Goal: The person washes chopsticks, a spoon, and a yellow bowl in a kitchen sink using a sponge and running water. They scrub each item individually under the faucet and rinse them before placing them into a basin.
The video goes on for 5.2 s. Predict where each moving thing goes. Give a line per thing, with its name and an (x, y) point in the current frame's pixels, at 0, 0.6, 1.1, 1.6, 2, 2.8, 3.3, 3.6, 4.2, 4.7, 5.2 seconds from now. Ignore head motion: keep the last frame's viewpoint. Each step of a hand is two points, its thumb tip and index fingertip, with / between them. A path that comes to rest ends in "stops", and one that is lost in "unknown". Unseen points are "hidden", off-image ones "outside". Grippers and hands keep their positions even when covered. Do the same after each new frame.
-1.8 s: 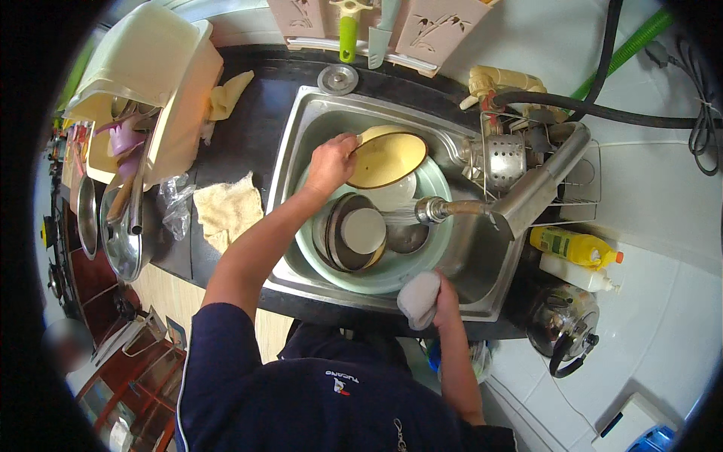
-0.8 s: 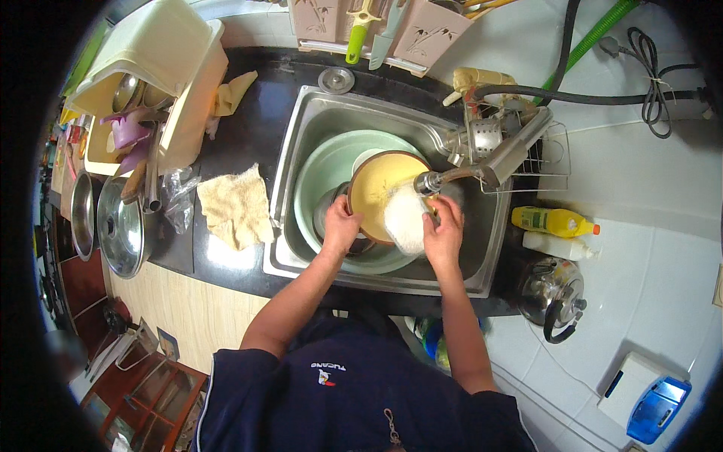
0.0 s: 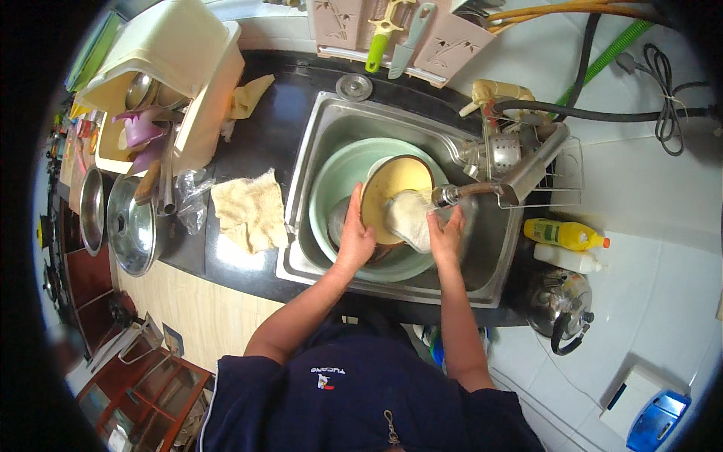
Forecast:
yellow bowl with brown rim: (398, 199) (404, 196) (408, 206) (409, 186) (413, 187) (410, 202) (414, 188) (414, 189) (406, 202) (410, 196) (399, 204)
gray dish sponge: (410, 218) (412, 212) (422, 210) (407, 205) (397, 213) (418, 205) (407, 209) (414, 209) (415, 210) (390, 220) (413, 210)
left hand: (367, 228)/(360, 184) (381, 226)/(374, 182) (378, 227)/(374, 192) (375, 213)/(369, 180) (388, 215)/(381, 181) (385, 222)/(380, 188) (393, 220)/(384, 187) (393, 223)/(380, 188) (378, 226)/(376, 192) (380, 220)/(379, 191) (368, 226)/(370, 195)
right hand: (430, 214)/(458, 202) (414, 207)/(412, 203) (421, 209)/(423, 210) (407, 206)/(410, 204) (399, 213)/(402, 208) (425, 207)/(425, 205) (405, 212)/(408, 209) (413, 213)/(416, 207) (414, 213)/(413, 210) (391, 218)/(391, 219) (415, 213)/(414, 215)

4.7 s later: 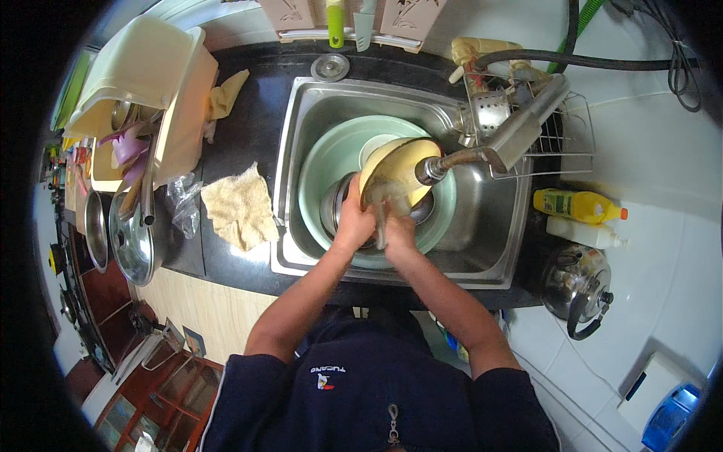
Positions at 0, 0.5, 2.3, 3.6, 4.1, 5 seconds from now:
yellow bowl with brown rim: (400, 173) (390, 184) (392, 161) (395, 207) (404, 216) (409, 204)
gray dish sponge: (386, 201) (409, 188) (392, 190) (397, 181) (402, 209) (374, 201)
left hand: (370, 203)/(365, 172) (359, 210)/(358, 177) (370, 200)/(363, 167) (378, 233)/(375, 205) (382, 236)/(387, 223) (388, 235)/(387, 213)
right hand: (386, 199)/(388, 200) (411, 191)/(412, 193) (396, 187)/(394, 190) (403, 179)/(418, 146) (405, 209)/(407, 194) (376, 203)/(381, 187)

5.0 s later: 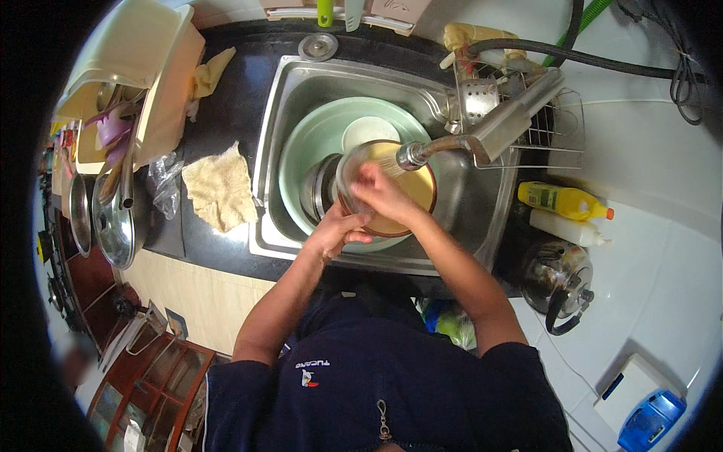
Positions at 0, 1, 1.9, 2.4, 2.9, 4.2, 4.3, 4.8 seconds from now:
yellow bowl with brown rim: (390, 189) (392, 209) (376, 187) (374, 169) (384, 190) (387, 197) (385, 194) (386, 186)
gray dish sponge: (355, 184) (368, 181) (387, 164) (357, 206) (364, 195) (402, 178) (396, 172) (395, 149)
left hand: (367, 219)/(367, 197) (365, 231)/(373, 220) (361, 216)/(365, 200) (343, 188)/(357, 190) (357, 206)/(368, 210) (359, 158)/(379, 166) (361, 158)/(380, 165) (373, 164)/(385, 173)
right hand: (356, 186)/(363, 170) (370, 194)/(369, 183) (385, 167)/(389, 154) (353, 206)/(349, 197) (361, 215)/(365, 205) (424, 158)/(418, 147) (402, 166)/(403, 147) (392, 162)/(391, 141)

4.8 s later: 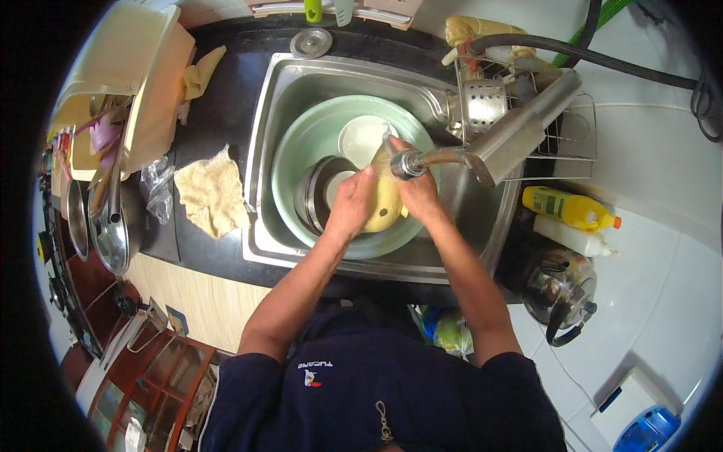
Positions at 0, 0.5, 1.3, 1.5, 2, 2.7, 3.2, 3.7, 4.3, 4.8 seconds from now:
yellow bowl with brown rim: (383, 192) (385, 199) (382, 167) (378, 164) (376, 176) (371, 183) (363, 170) (362, 157) (361, 150) (362, 162)
gray dish sponge: (392, 153) (385, 190) (388, 154) (404, 188) (423, 164) (406, 164) (396, 187) (363, 172) (365, 170) (381, 181)
left hand: (368, 169)/(382, 177) (363, 168)/(380, 174) (362, 164)/(378, 158) (342, 166)/(358, 156) (324, 170)/(344, 164) (317, 164)/(339, 163) (319, 167)/(338, 157) (341, 169)/(354, 161) (341, 167)/(359, 160) (317, 173)/(333, 160)
right hand: (389, 167)/(388, 143) (380, 208)/(381, 174) (376, 170)/(399, 154) (396, 192)/(418, 170) (431, 161)/(422, 151) (417, 162)/(409, 149) (381, 197)/(414, 176) (358, 179)/(362, 152) (373, 127)/(381, 128) (369, 200)/(371, 178)

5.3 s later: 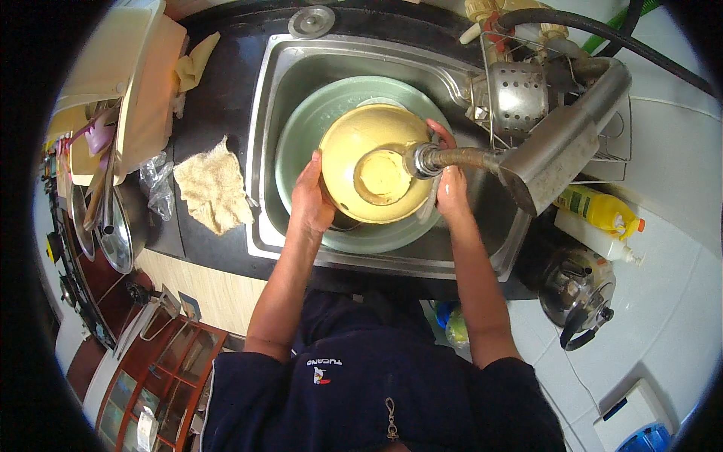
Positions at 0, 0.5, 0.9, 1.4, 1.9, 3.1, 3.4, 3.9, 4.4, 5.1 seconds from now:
yellow bowl with brown rim: (378, 164) (371, 151) (381, 176) (377, 185) (396, 158) (375, 163) (385, 171) (382, 154) (379, 180) (400, 158)
gray dish sponge: (429, 194) (404, 201) (417, 137) (393, 153) (363, 171) (406, 201) (445, 189) (423, 184) (402, 184) (480, 188)
left hand: (315, 153)/(336, 144) (311, 159)/(332, 146) (338, 148)/(353, 161) (347, 158)/(357, 170) (342, 140)/(371, 151) (327, 147)/(343, 141) (340, 142)/(357, 144) (338, 145)/(353, 149) (332, 147)/(353, 150) (341, 133)/(363, 130)
right hand: (448, 147)/(434, 125) (439, 163)/(433, 151) (415, 134)/(408, 110) (387, 156)/(418, 117) (365, 185)/(371, 143) (425, 215)/(421, 198) (442, 193)/(444, 168) (434, 169)/(429, 161) (420, 191)/(406, 182) (495, 192)/(494, 181)

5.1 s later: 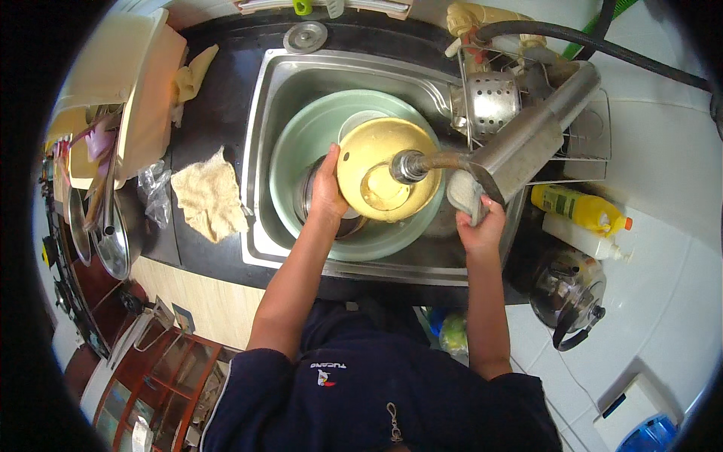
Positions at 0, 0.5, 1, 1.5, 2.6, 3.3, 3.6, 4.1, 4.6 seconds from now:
yellow bowl with brown rim: (387, 168) (403, 169) (376, 146) (372, 152) (380, 184) (386, 146) (402, 137) (375, 153) (390, 189)
gray dish sponge: (465, 194) (465, 210) (460, 214) (459, 215) (456, 212) (442, 222) (438, 195) (412, 198) (438, 196)
left hand: (331, 145)/(352, 142) (358, 142)/(378, 143) (321, 141)/(345, 129) (315, 138)/(342, 130) (336, 147)/(353, 152) (384, 148)/(387, 142) (400, 190)/(413, 174) (361, 208)/(366, 192) (349, 191)/(350, 166)
right hand: (480, 197)/(479, 187) (478, 216)/(477, 205) (472, 218)/(471, 209) (469, 220)/(468, 210) (478, 217)/(466, 206) (449, 196)/(444, 186) (452, 163)/(449, 161) (411, 181)/(418, 172) (436, 191)/(442, 170)

